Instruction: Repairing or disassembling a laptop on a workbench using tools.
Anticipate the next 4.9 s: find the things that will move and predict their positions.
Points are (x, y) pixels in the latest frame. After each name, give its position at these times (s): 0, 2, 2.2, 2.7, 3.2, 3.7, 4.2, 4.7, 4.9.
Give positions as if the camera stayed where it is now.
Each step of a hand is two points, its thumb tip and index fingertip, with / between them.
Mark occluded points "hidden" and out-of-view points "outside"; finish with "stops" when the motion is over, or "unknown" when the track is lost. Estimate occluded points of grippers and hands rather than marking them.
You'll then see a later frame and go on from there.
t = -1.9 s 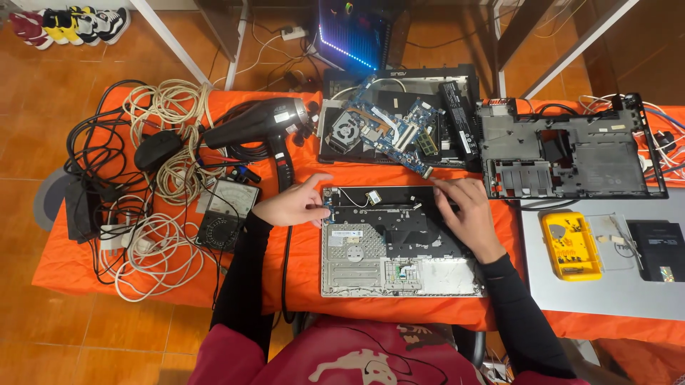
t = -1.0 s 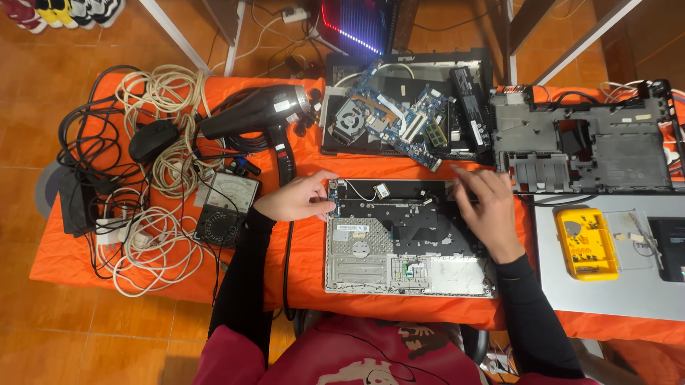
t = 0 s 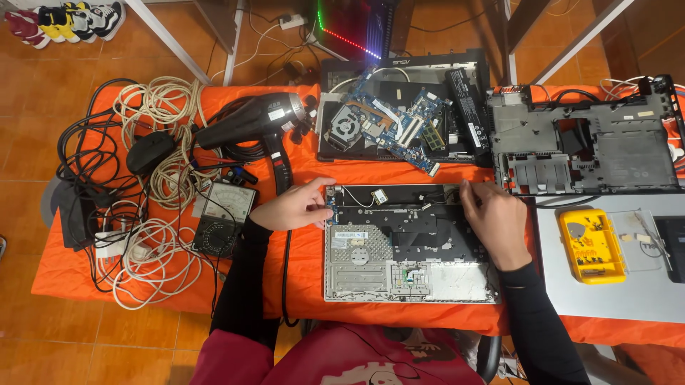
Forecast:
left hand: (329, 215)/(336, 186) (329, 214)/(338, 183) (329, 214)/(339, 183) (329, 213)/(338, 184) (330, 213)/(338, 183) (330, 213)/(338, 183) (330, 209)/(333, 175) (333, 226)/(336, 182) (329, 239)/(336, 187)

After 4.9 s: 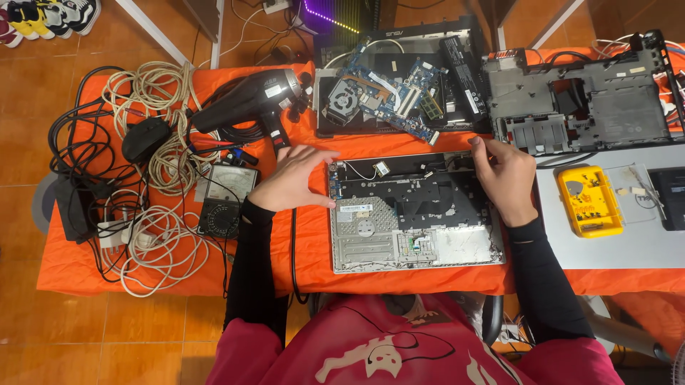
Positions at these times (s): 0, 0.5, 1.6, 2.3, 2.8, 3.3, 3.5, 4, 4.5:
yellow and red screwdriver: hidden (512, 218) (535, 209) (596, 215) (635, 271) (607, 267) (595, 269) (585, 272) (586, 263)
left hand: (334, 208)/(338, 155) (320, 150)/(325, 129) (284, 121)/(296, 110) (311, 138)/(303, 112) (284, 124)/(284, 111) (280, 133)/(283, 113) (287, 132)/(287, 112) stops
right hand: (476, 139)/(481, 148) (514, 191)/(524, 178) (532, 219)/(545, 218) (633, 290)/(621, 277) (673, 317)/(667, 309) (625, 303)/(627, 296) (621, 306)/(623, 300) (618, 301)/(620, 302) (616, 295)/(618, 293)

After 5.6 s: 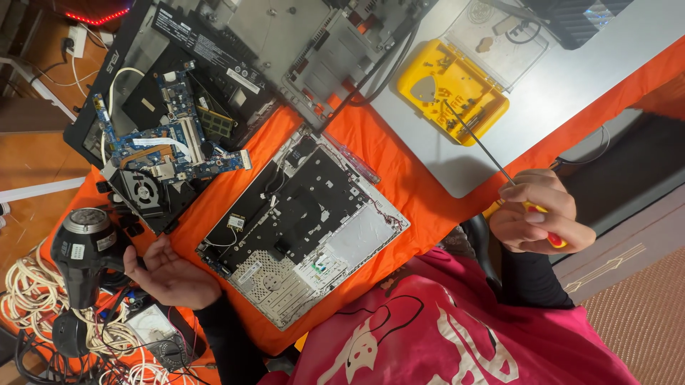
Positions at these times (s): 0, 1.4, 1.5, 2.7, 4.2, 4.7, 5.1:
yellow and red screwdriver: (508, 180) (508, 144) (460, 174) (277, 259) (261, 252) (280, 234) (265, 238)
left hand: (136, 276)/(128, 248) (146, 254)/(150, 227) (149, 252)/(155, 223) (145, 248)/(152, 222) (152, 248)/(160, 222) (155, 248)/(163, 221) (160, 247)/(165, 221)
right hand: (531, 234)/(543, 214) (580, 173)/(582, 136) (524, 209)/(515, 184) (300, 278)/(306, 258) (278, 261)/(286, 247) (295, 239)/(301, 227) (272, 241)/(285, 229)

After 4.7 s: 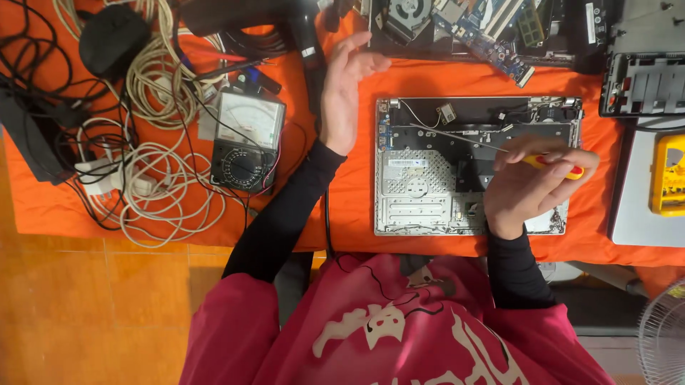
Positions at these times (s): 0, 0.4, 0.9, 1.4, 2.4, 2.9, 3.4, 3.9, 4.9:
yellow and red screwdriver: (507, 152) (489, 144) (492, 137) (497, 141) (505, 147) stops
left hand: (342, 53)/(369, 37) (353, 56)/(376, 40) (383, 140)/(383, 74) (385, 142)/(390, 95) (393, 153)/(388, 112) (392, 156)/(388, 114) (392, 155)/(389, 113) (392, 159)/(388, 118) (392, 145)/(386, 117)
right hand: (569, 165)/(552, 161) (540, 151)/(532, 151) (548, 148)/(540, 146) (555, 153)/(544, 151) (555, 159)/(545, 156) (552, 161)/(542, 159) (555, 158)/(545, 156) stops

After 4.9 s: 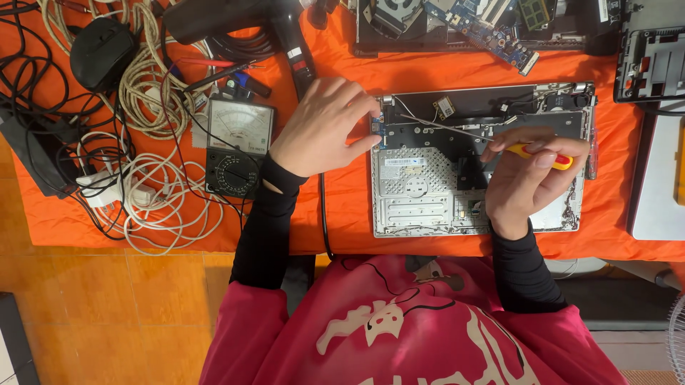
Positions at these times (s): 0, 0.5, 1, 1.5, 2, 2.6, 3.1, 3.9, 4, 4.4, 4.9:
yellow and red screwdriver: (492, 140) (493, 143) (498, 148) (488, 157) (481, 151) (484, 132) (483, 126) (471, 128) (470, 128) (471, 130) (477, 128)
left hand: (378, 144)/(370, 115) (380, 139)/(375, 107) (383, 116)/(379, 77) (339, 83)/(350, 54) (344, 78)/(358, 50) (343, 79)/(353, 52) (331, 62)/(351, 38) (332, 55)/(352, 31) (333, 54)/(352, 30) (334, 54)/(354, 31) (342, 48)/(360, 26)
right hand: (549, 154)/(539, 152) (548, 157)/(541, 153) (547, 161)/(542, 155) (536, 171)/(532, 163) (531, 166)/(528, 158) (527, 151)/(522, 143) (533, 139)/(530, 132) (516, 143)/(516, 134) (515, 143)/(514, 134) (512, 145)/(515, 138) (517, 142)/(514, 134)

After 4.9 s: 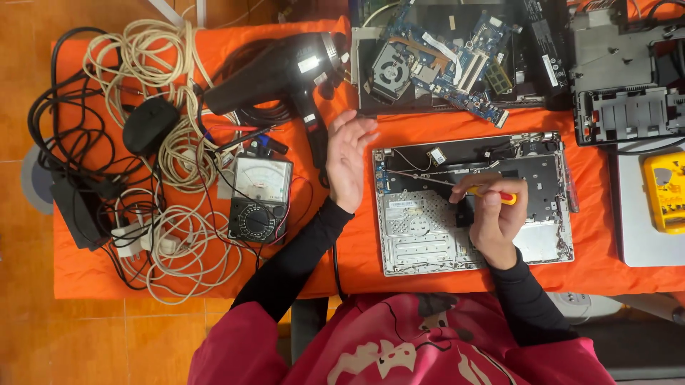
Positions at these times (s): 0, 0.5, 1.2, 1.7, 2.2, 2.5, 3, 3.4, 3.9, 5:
right hand: (491, 196)/(488, 189) (488, 193)/(488, 190) (493, 196)/(490, 193) (494, 197)/(491, 194) (499, 196)/(497, 191) (498, 195)/(496, 190) (496, 197)/(497, 192) (496, 196)/(496, 191) (496, 199)/(496, 192) (480, 205)/(495, 196)

